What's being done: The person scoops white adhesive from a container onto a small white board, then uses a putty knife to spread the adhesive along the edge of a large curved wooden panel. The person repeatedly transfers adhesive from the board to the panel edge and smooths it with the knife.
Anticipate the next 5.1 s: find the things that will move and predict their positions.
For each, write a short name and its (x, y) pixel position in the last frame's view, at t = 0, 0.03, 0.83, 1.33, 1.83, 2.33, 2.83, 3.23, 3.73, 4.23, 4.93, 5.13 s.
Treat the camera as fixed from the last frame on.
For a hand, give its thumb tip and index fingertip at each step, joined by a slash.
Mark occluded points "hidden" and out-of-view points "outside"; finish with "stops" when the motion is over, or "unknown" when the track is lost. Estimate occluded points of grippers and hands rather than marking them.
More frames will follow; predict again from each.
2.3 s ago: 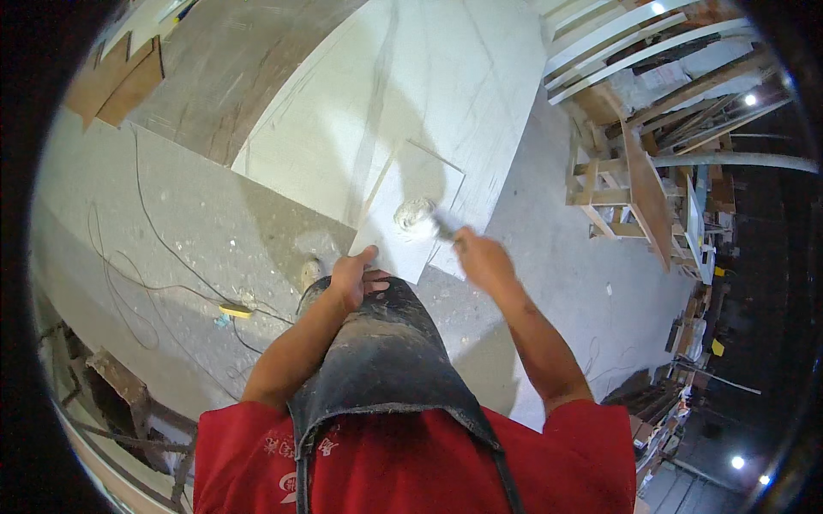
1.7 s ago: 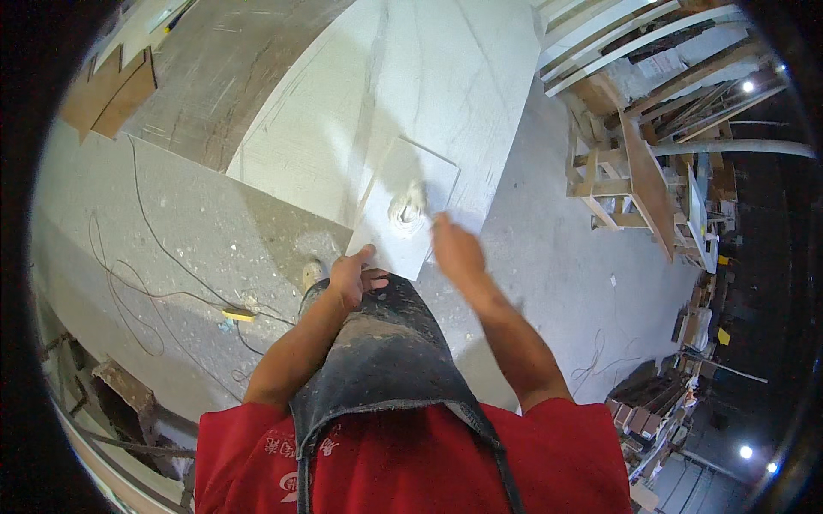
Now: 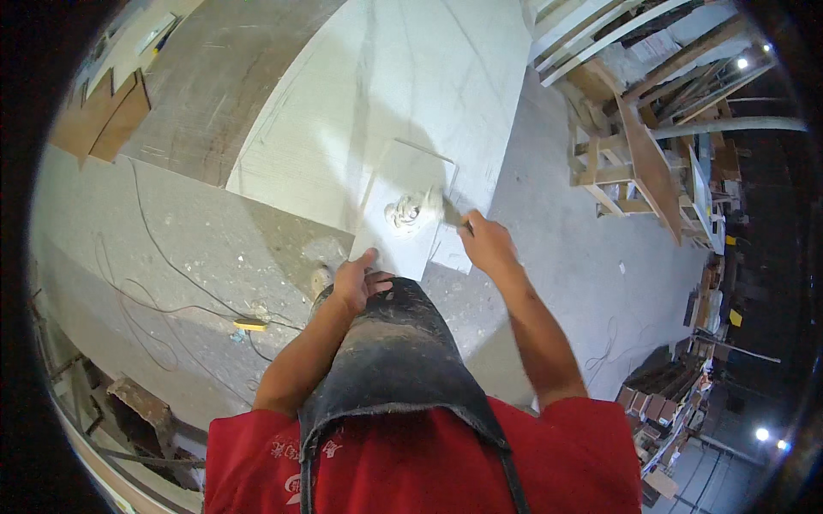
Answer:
putty knife with black and yellow handle: (458, 218) (449, 215) (443, 213) (449, 225) (431, 236) (412, 239) (432, 222) (429, 238) (416, 237) (424, 281) (405, 231) (430, 213)
right hand: (446, 233)/(450, 230) (452, 225)/(457, 222) (445, 229)/(451, 224) (454, 234)/(457, 227) (440, 250)/(442, 243) (418, 257)/(424, 251) (429, 245)/(435, 241) (438, 250)/(444, 247) (418, 254)/(423, 247) (430, 283)/(426, 285) (407, 228)/(406, 229) (432, 231)/(438, 214)

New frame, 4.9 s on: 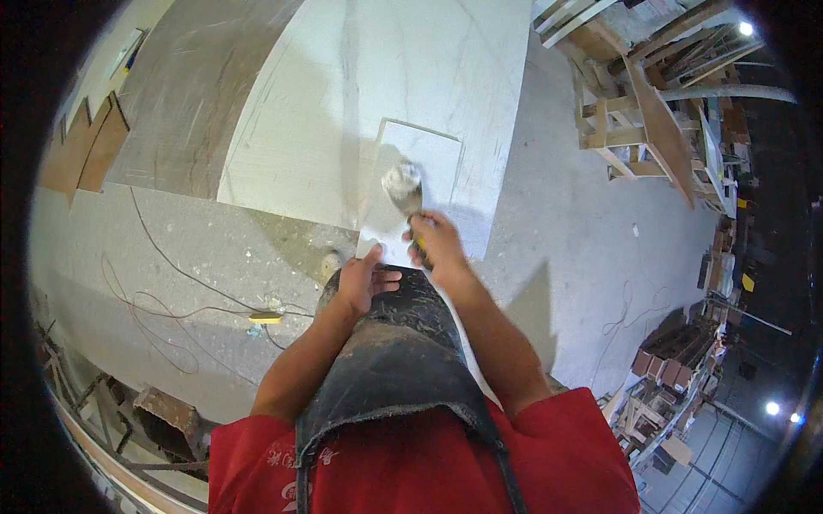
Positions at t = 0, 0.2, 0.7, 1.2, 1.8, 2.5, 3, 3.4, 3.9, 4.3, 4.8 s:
small white mixing board: (408, 194) (409, 195) (413, 196) (414, 191) (414, 191) (409, 193) (404, 197) (328, 180) (234, 253) (215, 215) (112, 318)
putty knife with black and yellow handle: (413, 218) (438, 199) (440, 238) (418, 203) (424, 197) (438, 282) (450, 204) (419, 194) (413, 180) (308, 135) (165, 198)
left hand: (378, 247)/(386, 256) (379, 245)/(389, 251) (385, 244)/(394, 249) (383, 241)/(393, 245) (381, 240)/(392, 243) (379, 242)/(389, 248) (379, 233)/(392, 226) (300, 262)/(304, 218) (284, 348)/(248, 299) (281, 288)/(240, 263) (186, 331)/(169, 327)
right hand: (414, 216)/(413, 217) (442, 218)/(447, 199) (449, 240)/(446, 235) (429, 221)/(424, 215) (431, 215)/(426, 203) (442, 283)/(438, 281) (463, 222)/(455, 204) (441, 219)/(430, 192) (445, 188)/(418, 169) (328, 116)/(310, 135) (171, 177)/(167, 191)

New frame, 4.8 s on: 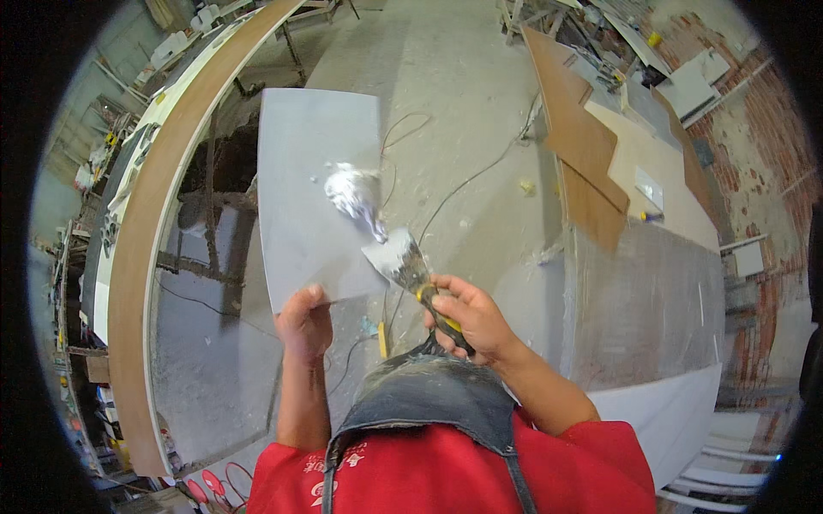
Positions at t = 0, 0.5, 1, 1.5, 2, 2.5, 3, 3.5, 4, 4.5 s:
small white mixing board: (321, 199) (349, 140) (356, 61) (348, 26) (336, 5) outside outside outside outside outside
putty knife with black and yellow handle: (419, 288) (412, 151) (389, 66) (366, 23) outside outside outside outside outside outside
left hand: (307, 294)/(309, 268) (318, 192)/(316, 177) (336, 82)/(338, 78) (337, 42)/(337, 40) (338, 15)/(332, 16) (340, 2)/(335, 3) outside outside outside outside
right hand: (436, 300)/(425, 284) (424, 147)/(409, 149) (404, 72)/(395, 66) (380, 26)/(372, 24) outside outside outside outside outside outside

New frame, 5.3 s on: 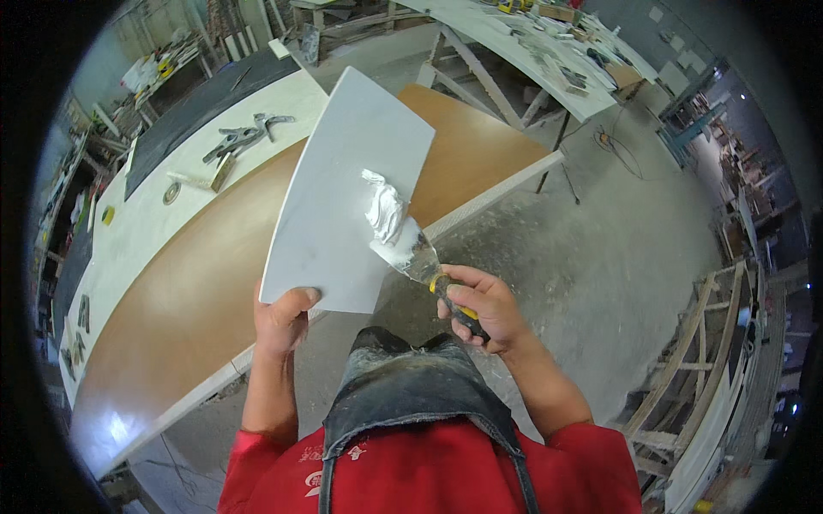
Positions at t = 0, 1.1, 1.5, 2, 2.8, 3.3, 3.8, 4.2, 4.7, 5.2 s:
small white mixing board: (343, 199) (342, 219) (337, 219) (308, 209) (219, 184) (210, 174) (205, 184) (208, 172) stops
putty knife with black and yellow handle: (431, 276) (408, 267) (416, 284) (389, 250) (459, 294) (482, 316) (494, 298) (527, 254) (556, 215) (565, 202)
left hand: (308, 298)/(305, 259) (296, 277)/(309, 244) (293, 270)/(306, 241) (268, 266)/(286, 233) (202, 220)/(211, 203) (189, 196)/(194, 194) (173, 206)/(183, 207) (320, 198)/(319, 171) (482, 226)/(500, 205) (489, 232)/(507, 213)
right hand: (453, 290)/(439, 270) (423, 296)/(419, 269) (430, 313)/(426, 290) (407, 278)/(401, 250) (461, 309)/(467, 290) (481, 326)/(488, 318) (496, 309)/(494, 303) (530, 263)/(525, 259) (557, 220)/(552, 218) (566, 205)/(562, 204)

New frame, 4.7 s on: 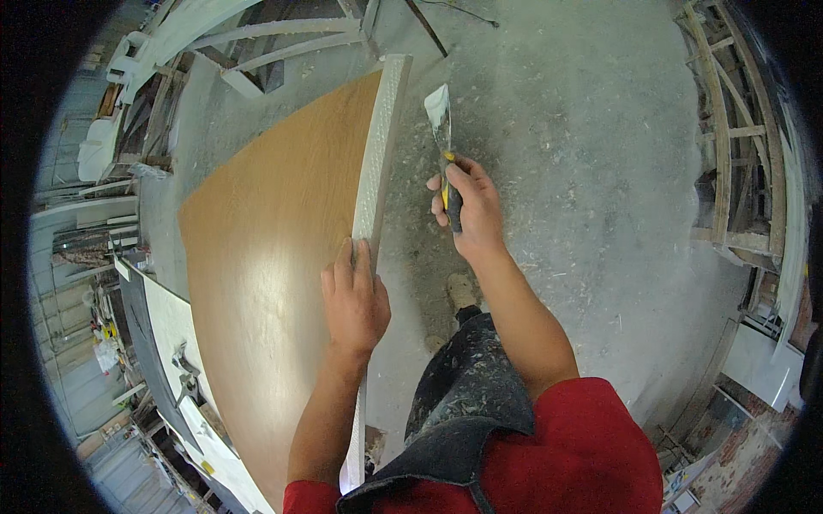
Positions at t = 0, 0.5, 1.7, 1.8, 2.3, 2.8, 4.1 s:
putty knife with black and yellow handle: (446, 155) (444, 119) (446, 202) (449, 214) (422, 237) (496, 286) (273, 462)
left hand: (372, 280)/(362, 241) (384, 284)/(377, 244) (398, 285)/(391, 241) (396, 286)/(389, 241) (396, 283)/(390, 236) (414, 357)/(393, 319) (218, 445)/(213, 429)
right hand: (453, 167)/(446, 161) (447, 128)/(443, 123) (448, 222)/(460, 203) (454, 231)/(462, 214) (420, 260)/(429, 243) (482, 288)/(493, 265) (291, 476)/(276, 459)

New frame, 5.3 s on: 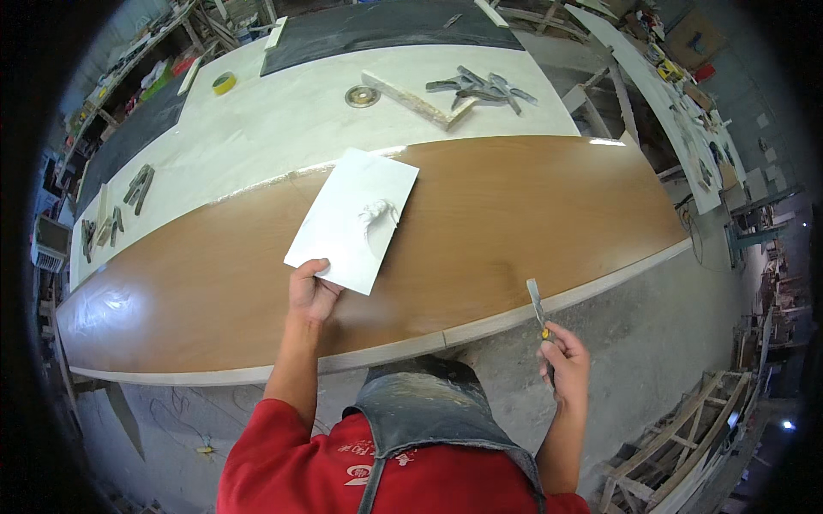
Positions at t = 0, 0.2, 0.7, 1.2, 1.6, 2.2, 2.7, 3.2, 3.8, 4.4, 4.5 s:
small white mixing board: (351, 218) (329, 207) (299, 188) (303, 191) (302, 197) stops
putty knife with black and yellow handle: (543, 329) (533, 329) (537, 326) (538, 322) (601, 330) (644, 267) (636, 261) (610, 283) (609, 270) (598, 274) (588, 273)
left hand: (323, 263)/(327, 234) (307, 250)/(311, 226) (284, 230)/(286, 206) (271, 239)/(282, 239) (262, 247)/(266, 258) (565, 280)/(583, 256) (574, 281)/(595, 264) (577, 281)/(595, 263) (564, 284)/(588, 267) (542, 293)/(569, 272) (541, 292)/(568, 273)
right hand: (543, 344)/(547, 325) (533, 345)/(537, 325) (537, 338)/(541, 321) (538, 337)/(542, 319) (602, 338)/(597, 328) (646, 270)/(641, 266) (635, 264)/(634, 262) (608, 288)/(609, 287) (607, 273)/(606, 272) (594, 280)/(595, 276) (584, 278)/(587, 275)

